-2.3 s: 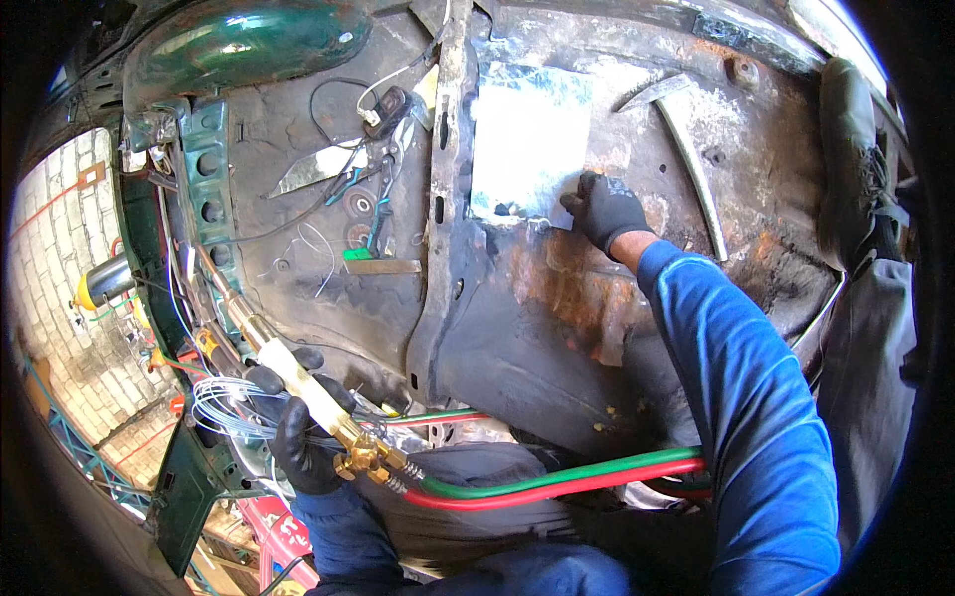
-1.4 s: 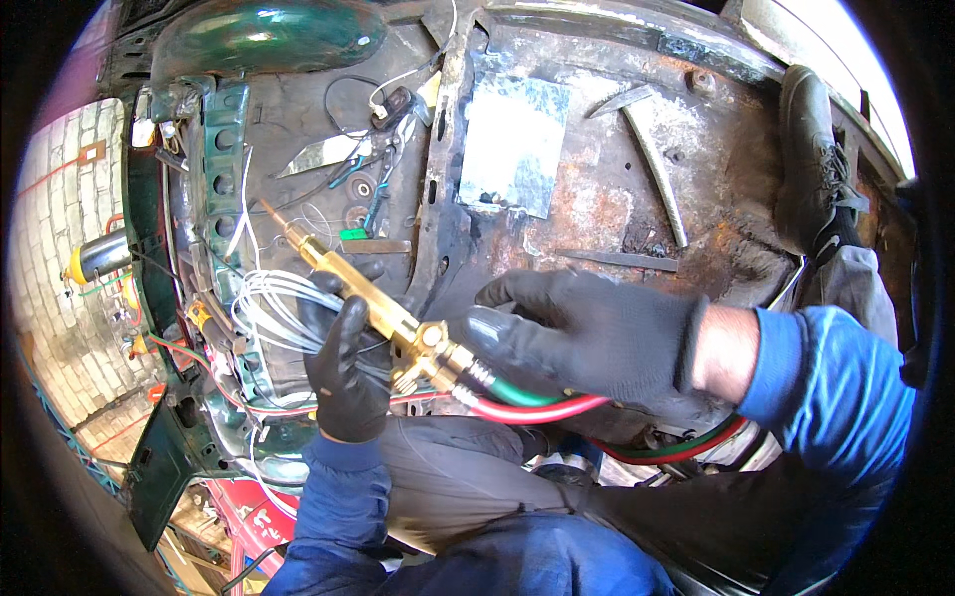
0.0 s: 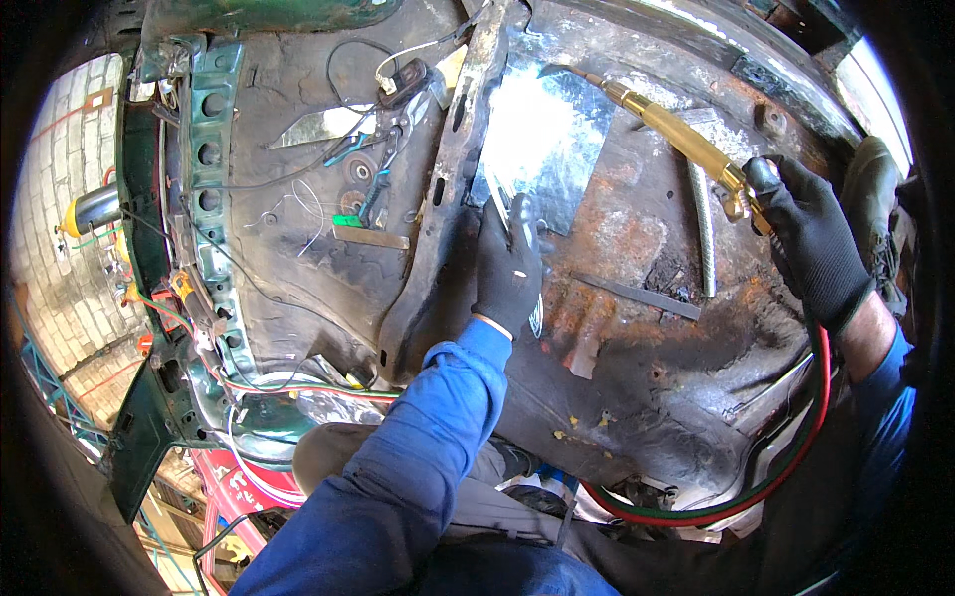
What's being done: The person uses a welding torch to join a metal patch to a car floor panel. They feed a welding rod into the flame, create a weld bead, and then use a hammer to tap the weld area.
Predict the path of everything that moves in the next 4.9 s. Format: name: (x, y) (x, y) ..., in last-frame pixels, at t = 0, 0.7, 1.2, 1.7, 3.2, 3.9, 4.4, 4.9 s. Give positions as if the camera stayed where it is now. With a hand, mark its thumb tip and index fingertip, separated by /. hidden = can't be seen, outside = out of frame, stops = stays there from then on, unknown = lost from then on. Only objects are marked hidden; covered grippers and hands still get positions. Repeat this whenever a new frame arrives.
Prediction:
brass welding torch with hoses: (668, 128) (642, 135) (638, 131) (639, 132) (649, 123) (655, 120) (648, 130) (644, 128)
coil of welding wire: (516, 250) (504, 238) (503, 237) (504, 236) (573, 238) stops
left hand: (519, 202)/(524, 199) (504, 204)/(504, 182) (505, 186)/(515, 189) (507, 192)/(510, 188) (572, 233)/(584, 199) (591, 226)/(595, 203) (577, 232)/(588, 203) (576, 232)/(589, 202)
right hand: (751, 161)/(748, 186) (710, 160)/(716, 170) (709, 160)/(716, 163) (712, 157)/(723, 170) (724, 154)/(734, 154) (773, 186)/(737, 141) (722, 162)/(729, 161) (716, 162)/(725, 158)

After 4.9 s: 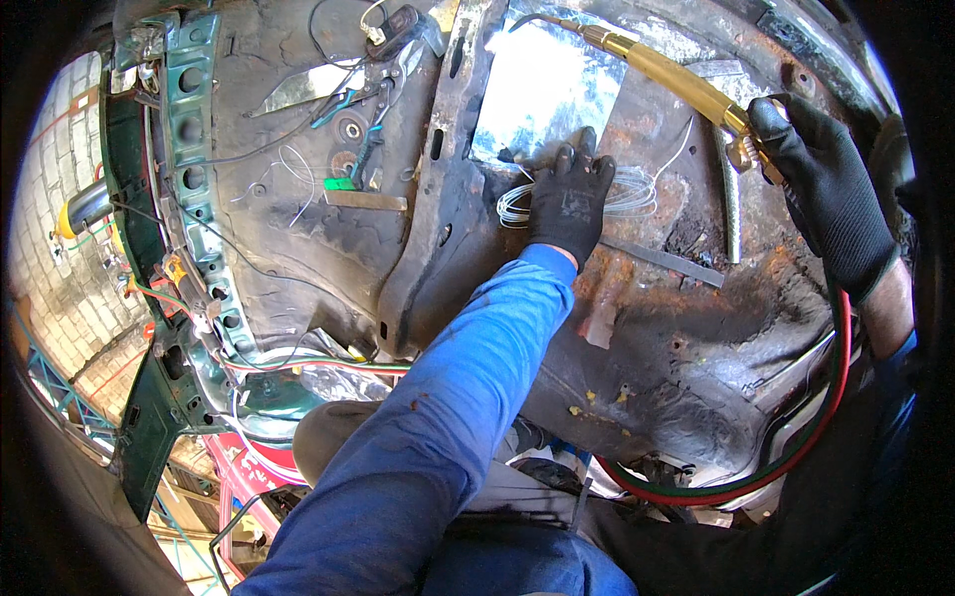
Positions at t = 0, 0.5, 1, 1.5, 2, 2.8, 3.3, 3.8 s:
right hand: (753, 115)/(755, 114) (747, 111)/(750, 113) (747, 114)/(754, 106) (745, 115)/(757, 103) (739, 118)/(749, 103) (741, 118)/(755, 97) (747, 122)/(766, 92) (743, 119)/(751, 100)

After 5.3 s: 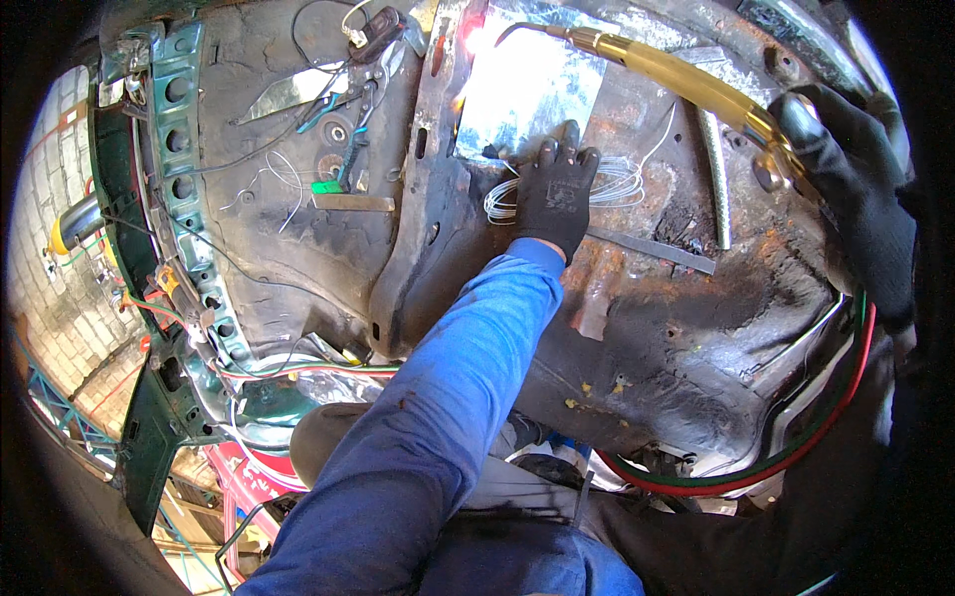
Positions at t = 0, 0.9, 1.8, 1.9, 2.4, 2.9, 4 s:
brass welding torch with hoses: (671, 73) (810, 303) (779, 308) (781, 309) (761, 297) (789, 319) (791, 356)
coil of welding wire: (567, 189) (621, 184) (605, 198) (605, 200) (540, 159) (548, 156) (500, 152)
left hand: (573, 183)/(585, 151) (612, 188)/(611, 150) (600, 225)/(578, 178) (599, 228)/(576, 179) (546, 182)/(514, 147) (549, 194)/(505, 148) (496, 189)/(476, 141)

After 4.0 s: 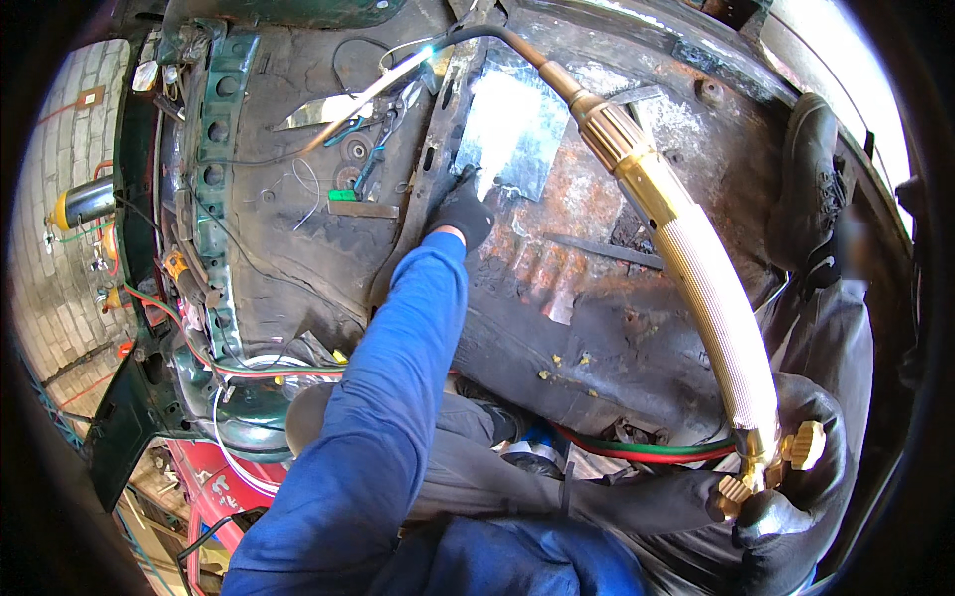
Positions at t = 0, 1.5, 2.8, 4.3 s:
brass welding torch with hoses: (675, 223) (671, 217) (537, 314) (741, 170)
coil of welding wire: (483, 179) (438, 212) (354, 332) (330, 204)
left hand: (479, 207)/(465, 170) (456, 210)/(451, 193) (357, 357)/(356, 318) (500, 258)/(489, 217)
right hand: (723, 470)/(768, 362) (741, 488)/(790, 374) (662, 528)/(702, 420) (835, 407)/(822, 363)

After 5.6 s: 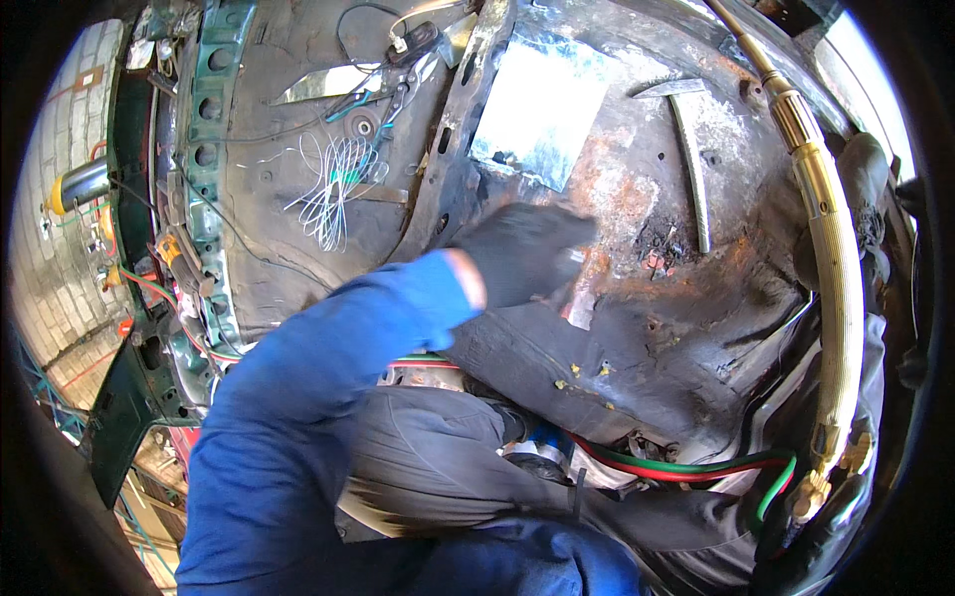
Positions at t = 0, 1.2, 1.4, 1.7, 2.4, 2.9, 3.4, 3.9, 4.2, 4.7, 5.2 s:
brass welding torch with hoses: (822, 201) (772, 244) (777, 232) (778, 228) (797, 244) (796, 236) (698, 238) (566, 250) (556, 255) (543, 254) (542, 252)
left hand: (573, 263)/(586, 237) (443, 216)/(449, 180) (444, 223)/(452, 184) (442, 219)/(451, 184) (433, 218)/(442, 178) (428, 219)/(442, 177) (437, 207)/(442, 175) stops
right hand: (845, 460)/(841, 414) (823, 407)/(812, 383) (821, 399)/(811, 370) (825, 398)/(815, 361) (825, 414)/(819, 380) (822, 407)/(828, 369) (712, 404)/(755, 353) (587, 366)/(623, 319) (581, 364)/(610, 319) (568, 355)/(595, 314) (567, 352)/(594, 312)

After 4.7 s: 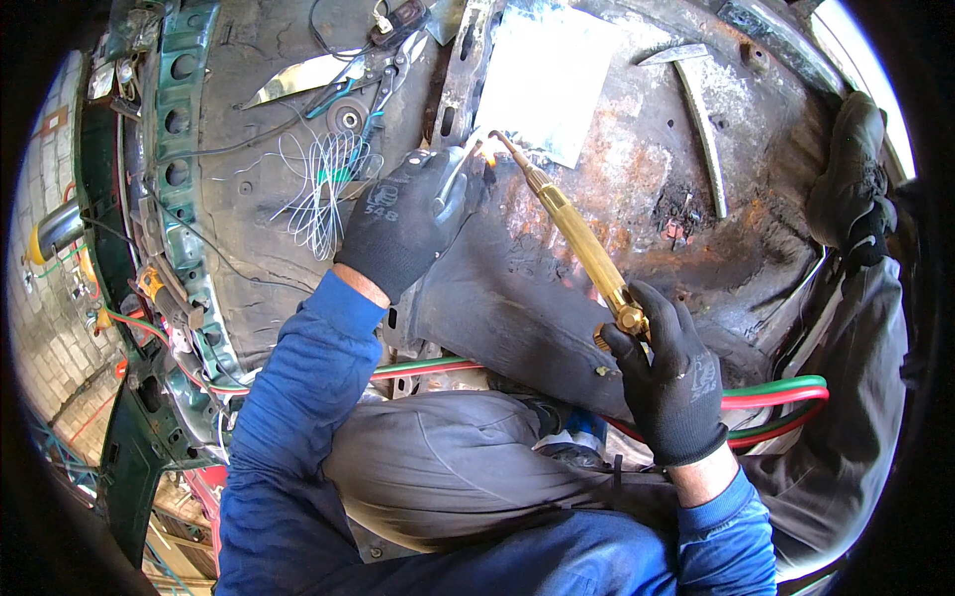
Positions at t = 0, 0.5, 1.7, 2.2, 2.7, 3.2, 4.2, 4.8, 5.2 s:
brass welding torch with hoses: (576, 234) (574, 232) (578, 234) (576, 235) (573, 231) (577, 232) (576, 231) (599, 224) (671, 186)
right hand: (616, 340)/(639, 292) (614, 337)/(638, 291) (612, 332)/(636, 283) (616, 332)/(638, 288) (614, 328)/(637, 284) (615, 330)/(638, 283) (615, 329)/(638, 283) (632, 328)/(662, 284) (705, 327)/(740, 281)

